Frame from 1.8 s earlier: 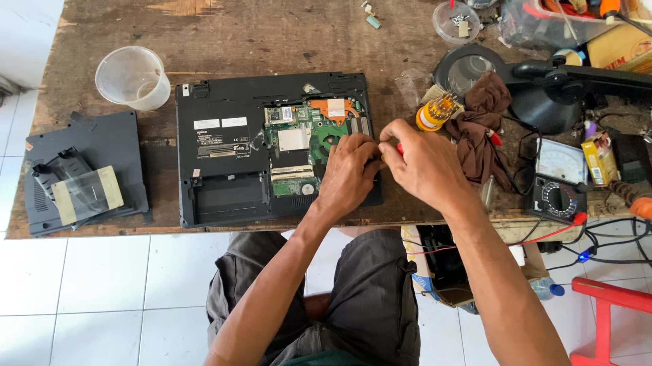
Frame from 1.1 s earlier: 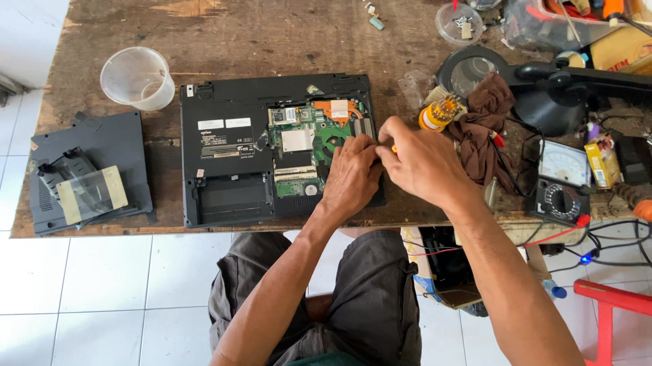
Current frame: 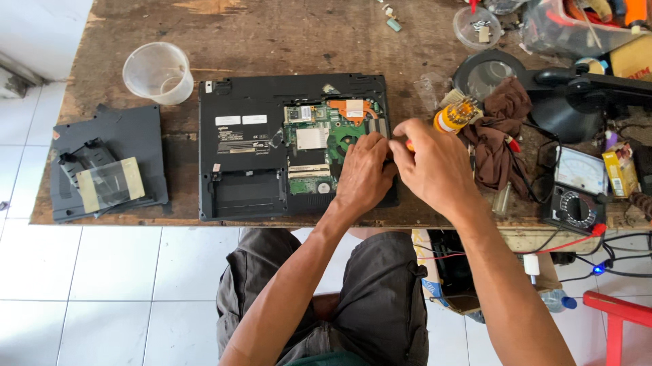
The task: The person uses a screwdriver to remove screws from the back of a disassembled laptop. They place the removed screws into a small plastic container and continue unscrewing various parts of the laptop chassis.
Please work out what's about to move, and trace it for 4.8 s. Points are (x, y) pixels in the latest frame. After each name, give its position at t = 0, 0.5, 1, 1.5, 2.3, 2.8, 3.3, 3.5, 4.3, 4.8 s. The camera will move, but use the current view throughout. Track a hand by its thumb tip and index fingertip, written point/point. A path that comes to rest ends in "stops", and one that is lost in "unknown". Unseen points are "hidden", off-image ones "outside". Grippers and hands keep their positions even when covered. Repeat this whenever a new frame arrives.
red and yellow screwdriver: (410, 145) (410, 145) (411, 149) (409, 148) (410, 149) (406, 150) (410, 149) (411, 149) (417, 149) (427, 148)
left hand: (391, 160)/(389, 161) (393, 168)/(388, 159) (396, 168)/(392, 157) (391, 159)/(395, 156) (393, 164)/(397, 158) (393, 159)/(391, 155) (399, 177)/(395, 144) (401, 179)/(395, 144) (401, 175)/(396, 141) (401, 158)/(397, 157)
right hand: (394, 143)/(398, 133) (396, 141)/(401, 138) (394, 141)/(397, 133) (394, 149)/(399, 133) (396, 154)/(399, 137) (396, 155)/(398, 132) (409, 155)/(405, 133) (413, 154)/(409, 130) (414, 154)/(412, 131) (426, 150)/(425, 125)

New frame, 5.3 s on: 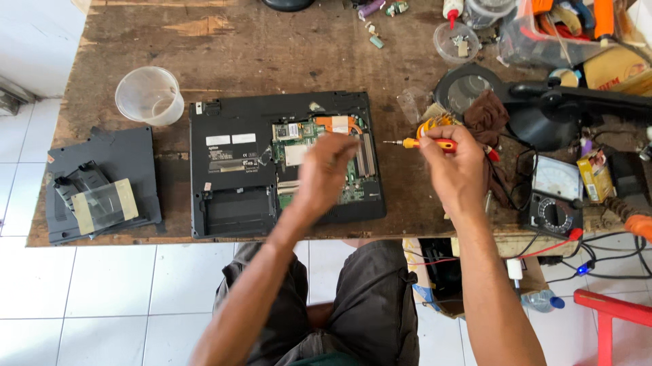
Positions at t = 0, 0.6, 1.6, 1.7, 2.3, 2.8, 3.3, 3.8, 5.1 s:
red and yellow screwdriver: (421, 143) (390, 117) (378, 113) (379, 113) (381, 111) (380, 112) (381, 115) (380, 115) (375, 113)
left hand: (352, 149)/(360, 143) (150, 93)/(149, 86) (159, 89)/(166, 88) (205, 92)/(205, 82) (368, 139)/(370, 131) (374, 133)/(371, 134) (372, 125)/(368, 133) (375, 140)/(370, 137) (373, 134)/(369, 123)
right hand: (426, 138)/(430, 132) (386, 115)/(393, 116) (363, 117)/(378, 118) (370, 104)/(383, 119) (366, 117)/(375, 106) (372, 115)/(371, 101) (370, 118)/(374, 119) (375, 124)/(378, 118) (368, 119)/(371, 110)

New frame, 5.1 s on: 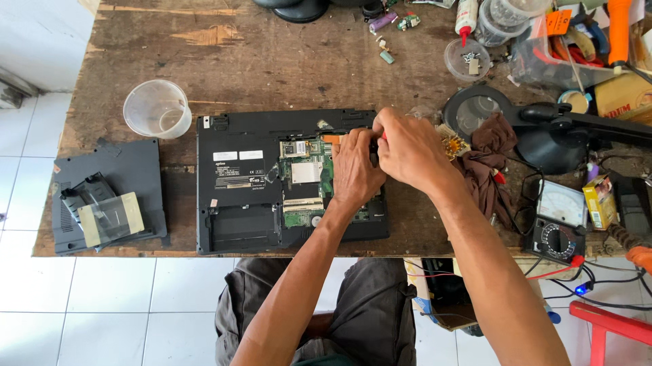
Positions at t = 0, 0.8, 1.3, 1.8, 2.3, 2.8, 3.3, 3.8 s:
red and yellow screwdriver: (384, 135) (392, 133) (389, 134) (393, 133) (397, 131) (398, 134) (398, 133) hidden
right hand: (377, 141)/(381, 131) (379, 135)/(387, 128) (382, 142)/(384, 128) (384, 142)/(386, 122) (382, 130)/(394, 125) (398, 140)/(396, 117) (395, 140)/(395, 121) (373, 131)/(385, 138)

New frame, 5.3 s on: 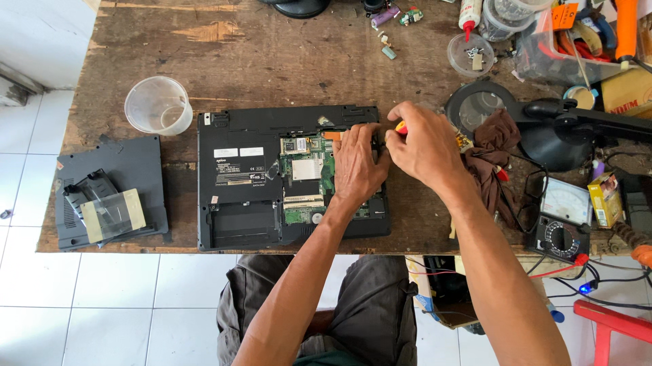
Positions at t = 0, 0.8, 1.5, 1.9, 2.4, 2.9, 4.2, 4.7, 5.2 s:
red and yellow screwdriver: (399, 128) (405, 126) (436, 128) (408, 123) (404, 114) (398, 109) (388, 87) (395, 88) (390, 85)
left hand: (384, 148)/(380, 131) (387, 144)/(380, 146) (172, 97)/(173, 97) (166, 106)/(161, 105) (300, 123)/(286, 97) (301, 122)/(288, 106) stops
right hand: (389, 130)/(390, 116) (402, 127)/(403, 110) (438, 119)/(444, 114) (397, 121)/(404, 116) (396, 112)/(402, 110) (391, 106)/(398, 105) (377, 91)/(380, 78) (383, 91)/(388, 83) (380, 90)/(382, 76)

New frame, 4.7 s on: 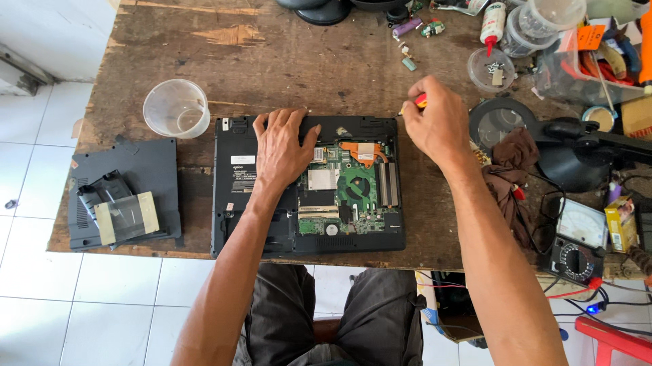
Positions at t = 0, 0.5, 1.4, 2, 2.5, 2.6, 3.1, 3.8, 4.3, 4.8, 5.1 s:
red and yellow screwdriver: (417, 103) (411, 99) (387, 98) (370, 97) (370, 98) (370, 106) (373, 97) (371, 104) (371, 101) (370, 99) (376, 100)
left hand: (318, 129)/(307, 116) (317, 129)/(307, 116) (320, 132)/(307, 116) (269, 156)/(261, 134) (361, 131)/(359, 107) (363, 130)/(362, 116) (363, 130)/(359, 120) (361, 128)/(360, 117) stops
right hand: (405, 105)/(410, 97) (402, 104)/(404, 90) (361, 101)/(368, 100) (360, 100)/(360, 87) (365, 104)/(363, 94) (364, 114)/(366, 98) (355, 90)/(373, 101) (366, 112)/(368, 87) (362, 100)/(371, 101) (363, 106)/(364, 94) (378, 108)/(369, 90)

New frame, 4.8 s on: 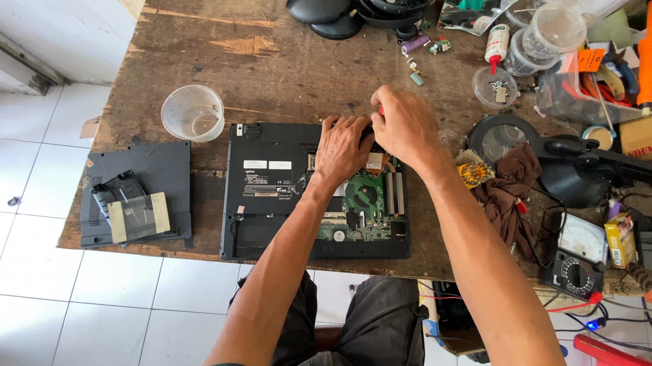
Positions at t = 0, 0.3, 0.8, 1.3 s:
right hand: (374, 117)/(375, 105) (388, 118)/(380, 102) (393, 116)/(388, 100) (376, 112)/(377, 117)

